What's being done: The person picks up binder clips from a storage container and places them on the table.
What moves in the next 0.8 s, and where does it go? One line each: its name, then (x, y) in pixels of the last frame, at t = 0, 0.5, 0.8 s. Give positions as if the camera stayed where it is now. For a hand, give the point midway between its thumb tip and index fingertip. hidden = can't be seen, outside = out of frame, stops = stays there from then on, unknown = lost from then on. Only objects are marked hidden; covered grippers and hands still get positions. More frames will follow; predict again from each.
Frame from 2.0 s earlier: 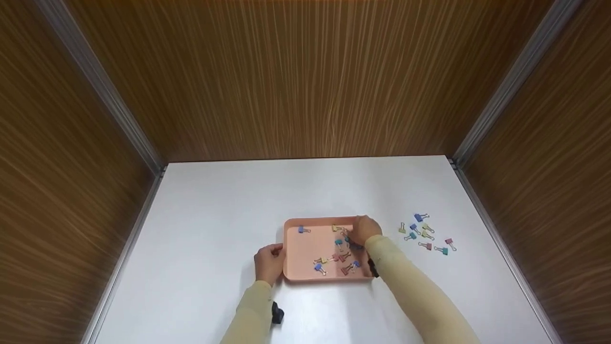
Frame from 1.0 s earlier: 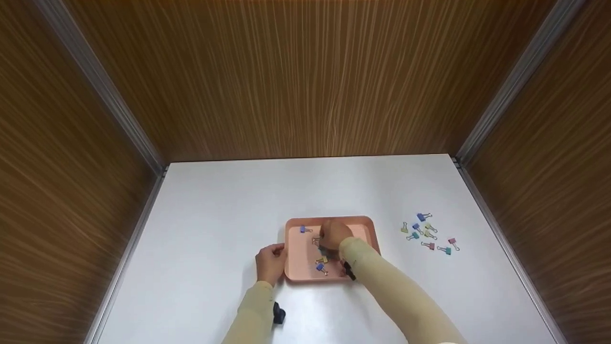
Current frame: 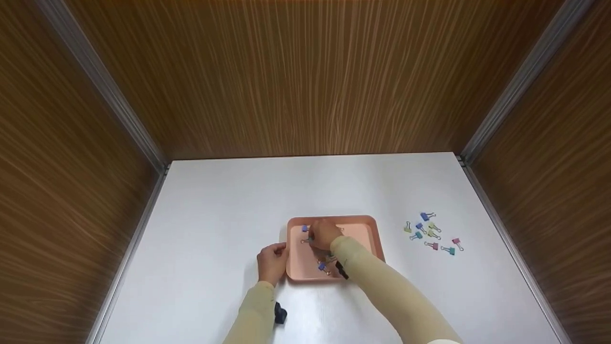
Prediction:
teal binder clip: hidden (326, 221) (338, 211)
right hand: (316, 238) (328, 221) (343, 210)

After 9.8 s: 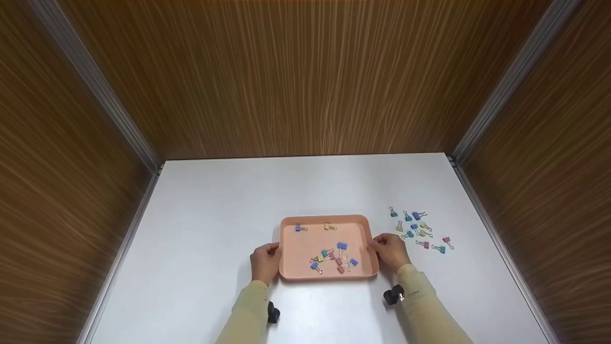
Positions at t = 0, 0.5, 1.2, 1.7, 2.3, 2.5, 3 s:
left hand: (286, 244) (286, 244) (287, 244) (287, 244) (287, 222) (296, 218) (325, 222)

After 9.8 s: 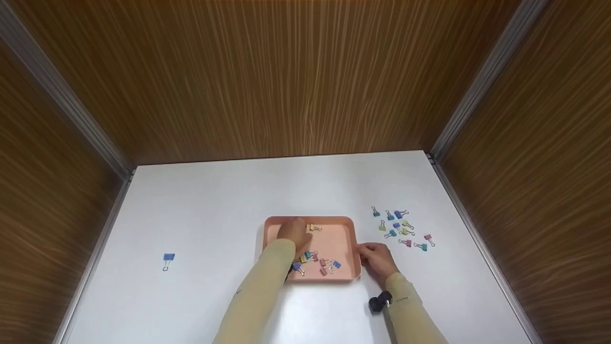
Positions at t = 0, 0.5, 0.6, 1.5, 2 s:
yellow binder clip: (311, 227) (311, 227) (310, 232) (329, 243) (321, 238)
left hand: (314, 230) (313, 232) (313, 233) (333, 241) (327, 237)

